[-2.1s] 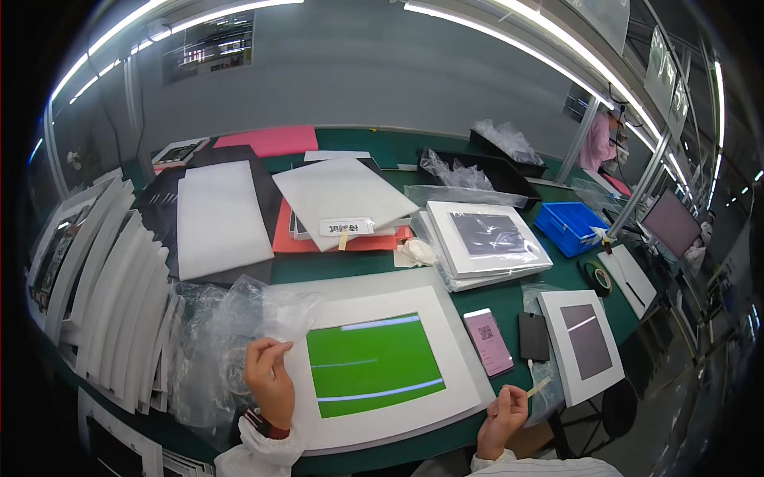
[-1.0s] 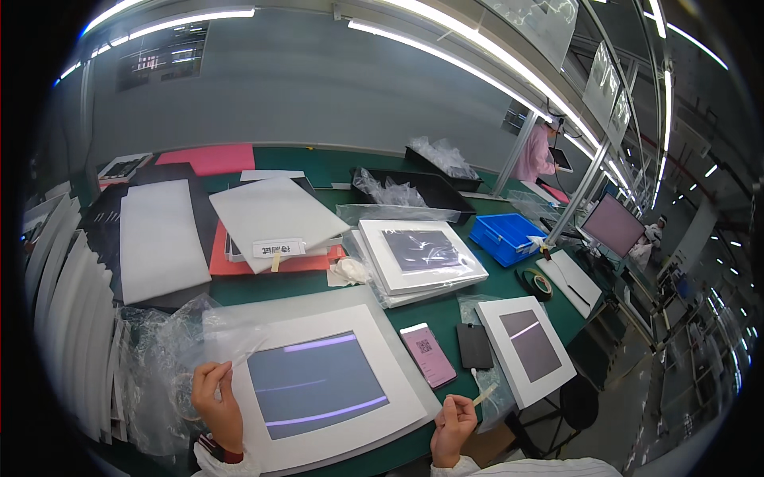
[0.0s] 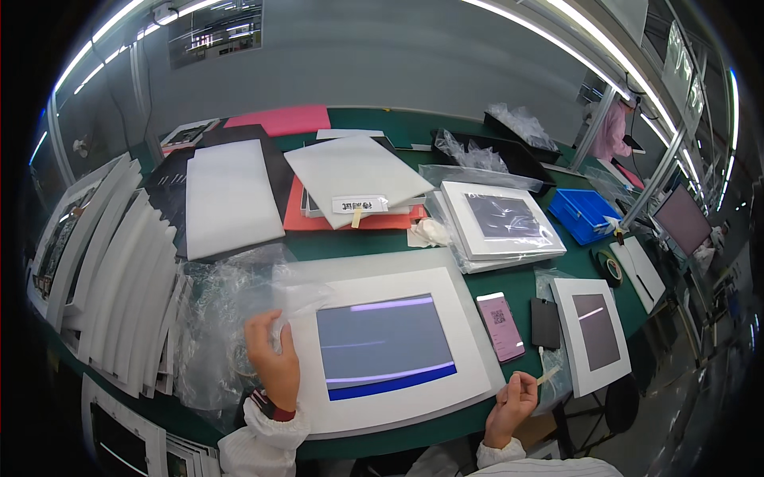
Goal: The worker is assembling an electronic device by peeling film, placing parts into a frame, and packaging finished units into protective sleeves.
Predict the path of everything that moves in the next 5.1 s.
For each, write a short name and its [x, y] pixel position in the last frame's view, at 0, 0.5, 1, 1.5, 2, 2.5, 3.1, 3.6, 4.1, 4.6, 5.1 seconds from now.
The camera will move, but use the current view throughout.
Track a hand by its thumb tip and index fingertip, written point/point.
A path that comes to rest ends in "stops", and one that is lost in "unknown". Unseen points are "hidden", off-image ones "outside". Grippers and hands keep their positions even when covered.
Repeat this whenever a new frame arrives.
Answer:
clear protective film sheet: [505, 218] [505, 218] [505, 218] [508, 217] [443, 291] [430, 306] [421, 305] [342, 304] [308, 346] [336, 325] [326, 293]
second clear protective film sheet: hidden hidden hidden hidden hidden hidden [480, 296] [508, 216] stops
left hand: [284, 327]/[280, 316] [280, 326]/[269, 307] [269, 331]/[259, 310] [270, 337]/[264, 322] [412, 280]/[416, 282] [425, 301]/[422, 282] [434, 330]/[423, 304] [322, 368]/[317, 337] [271, 381]/[258, 337] [298, 379]/[309, 308] [259, 375]/[274, 320]
right hand: [519, 374]/[517, 375] [520, 371]/[519, 370] [535, 276]/[550, 252] [554, 241]/[554, 239] [495, 338]/[492, 330] [506, 313]/[493, 316] [526, 263]/[516, 272] [545, 226]/[543, 226] [535, 242]/[557, 231] [401, 333]/[396, 274] [380, 337]/[383, 315]

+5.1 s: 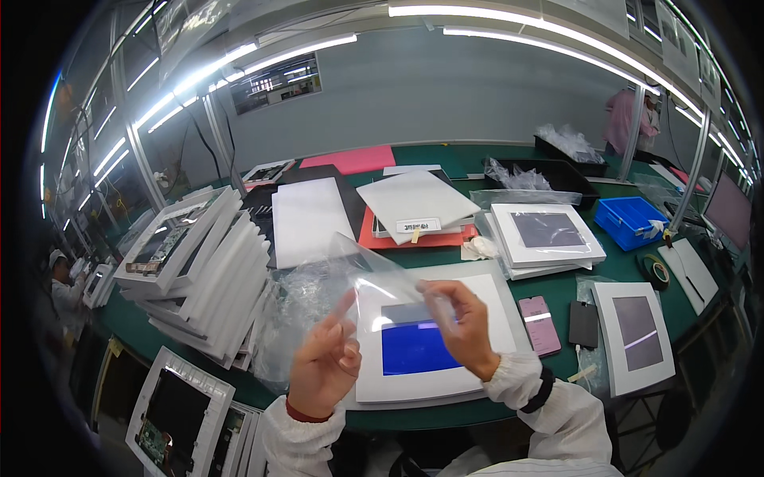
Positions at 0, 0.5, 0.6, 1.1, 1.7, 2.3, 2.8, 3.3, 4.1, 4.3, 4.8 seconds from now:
white digital photo frame with lit screen and black back: [427, 337] [427, 337] [427, 337] [427, 337] [427, 337] [427, 337] [427, 337] [435, 336] [438, 326] [446, 294] [438, 359]
clear protective film sheet: [384, 286] [423, 336] [418, 333] [433, 332] [433, 341] [434, 340] [434, 338] [435, 337] [438, 326] [445, 313] hidden
left hand: [326, 324]/[343, 293] [360, 339]/[341, 316] [350, 335]/[342, 324] [372, 324]/[374, 322] [376, 311]/[376, 306] [393, 327]/[395, 306] [401, 353]/[395, 322] [363, 320]/[354, 330] [360, 313]/[355, 302] [338, 323]/[330, 304] [360, 383]/[372, 372]
right hand: [418, 310]/[422, 296] [465, 311]/[457, 302] [476, 316]/[465, 304] [480, 307]/[476, 301] [475, 296]/[473, 290] [454, 323]/[450, 297] [469, 340]/[469, 305] [493, 309]/[504, 300] [503, 293]/[498, 298] [536, 289]/[532, 273] [522, 363]/[512, 356]

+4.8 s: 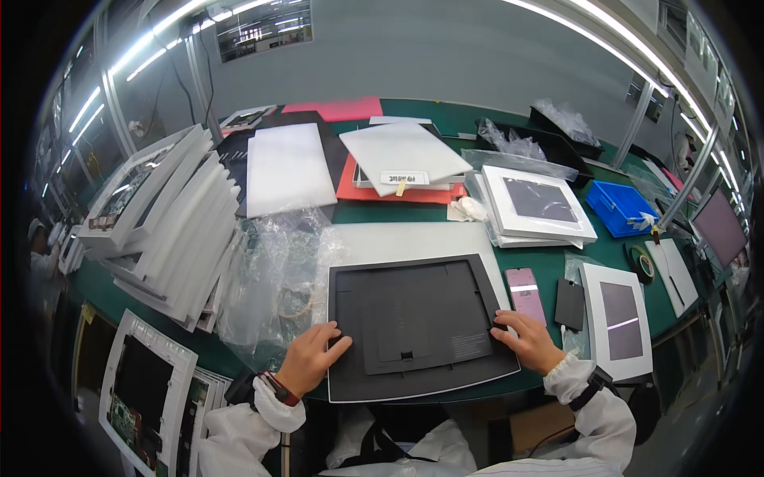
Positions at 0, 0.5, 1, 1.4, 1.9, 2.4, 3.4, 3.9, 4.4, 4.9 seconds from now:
left hand: [332, 348]/[346, 338] [396, 401]/[396, 385] [401, 405]/[397, 383] [401, 403]/[400, 381] [402, 404]/[401, 383] [403, 402]/[398, 384] [403, 402]/[400, 382] stops
right hand: [505, 338]/[497, 330] [419, 369]/[417, 361] [428, 372]/[421, 368] [429, 369]/[423, 366] [432, 370]/[425, 365] [429, 369]/[424, 365] [430, 368]/[426, 364] [430, 366]/[433, 366] stops

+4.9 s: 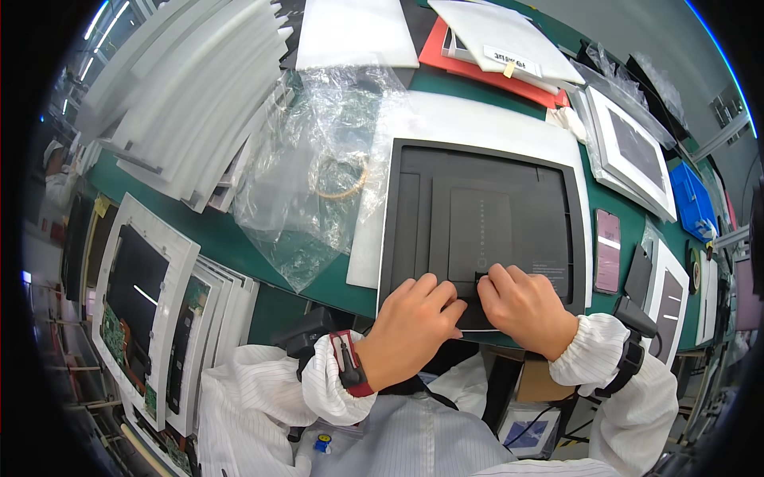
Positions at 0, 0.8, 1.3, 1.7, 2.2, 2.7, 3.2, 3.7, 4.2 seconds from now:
black plastic stand plate: [480, 233] [484, 209] [495, 190] [525, 193] [581, 216] [573, 308] [469, 338] [469, 283] [451, 263]
small clear plastic bag: hidden hidden hidden [338, 114] [468, 184] [464, 223] [465, 227] [464, 212] [439, 228]
left hand: [454, 334]/[461, 307] [452, 334]/[457, 308] [347, 204]/[341, 167] [347, 153]/[346, 139] [375, 183]/[378, 178] [439, 245]/[449, 244] [419, 288]/[464, 253] [410, 283]/[451, 250] [427, 280]/[458, 274]
right hand: [500, 295]/[502, 296] [510, 232]/[513, 220] [526, 186]/[521, 178] [575, 193]/[560, 186] [627, 226]/[607, 220] [603, 288]/[590, 293] [513, 317]/[489, 308] [516, 289]/[501, 269] [497, 266]/[501, 243]

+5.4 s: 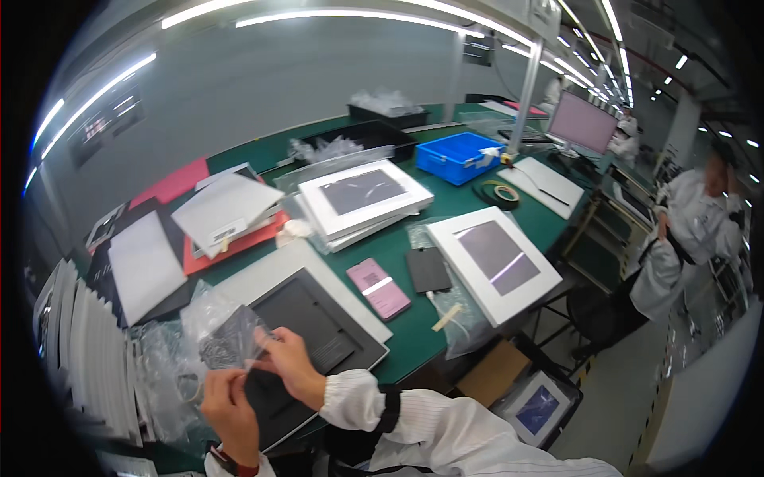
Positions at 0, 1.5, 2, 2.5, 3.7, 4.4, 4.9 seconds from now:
black plastic stand plate: [234, 340] [208, 347] [276, 378] [343, 384] [580, 285] [309, 251] [380, 125]
small clear plastic bag: [227, 329] [206, 343] [276, 378] [342, 382] [580, 285] [309, 251] [379, 123]
left hand: [234, 377]/[235, 376] [214, 375]/[225, 347] [288, 407]/[289, 356] [357, 409]/[343, 372] [351, 414]/[347, 402] [230, 420]/[221, 404] [177, 417]/[168, 418]
right hand: [256, 327]/[257, 338] [256, 311]/[255, 302] [385, 374]/[382, 360] [362, 447]/[351, 425] [575, 300]/[582, 302] [338, 257]/[327, 256] [389, 133]/[393, 129]

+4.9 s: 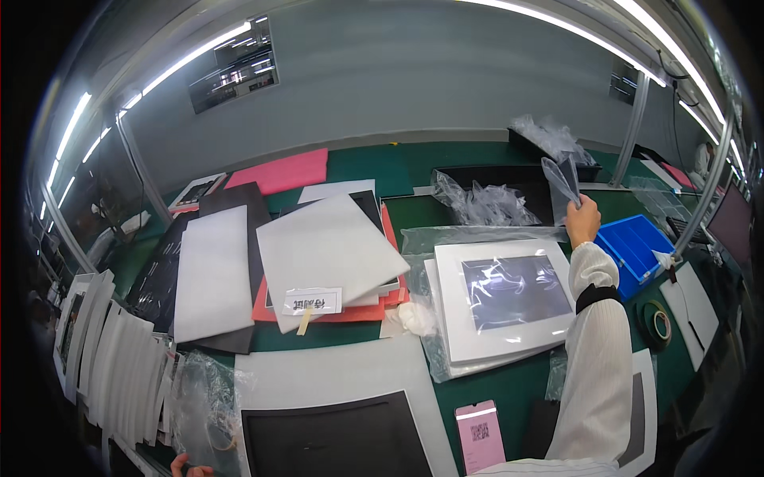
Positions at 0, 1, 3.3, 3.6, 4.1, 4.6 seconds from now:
white digital photo frame with lit screen and black back: [338, 451] [338, 451] hidden hidden hidden [650, 434]
white digital photo frame with dark screen: [639, 411] [639, 411] [637, 413] [641, 412] outside [221, 472]
clear protective film sheet: hidden hidden hidden hidden [687, 410] [641, 404]
left hand: [199, 472]/[191, 458] outside/[242, 463] [604, 470]/[602, 461] outside/[591, 463] outside outside
right hand: [573, 202]/[577, 196] [623, 342]/[622, 328] unknown

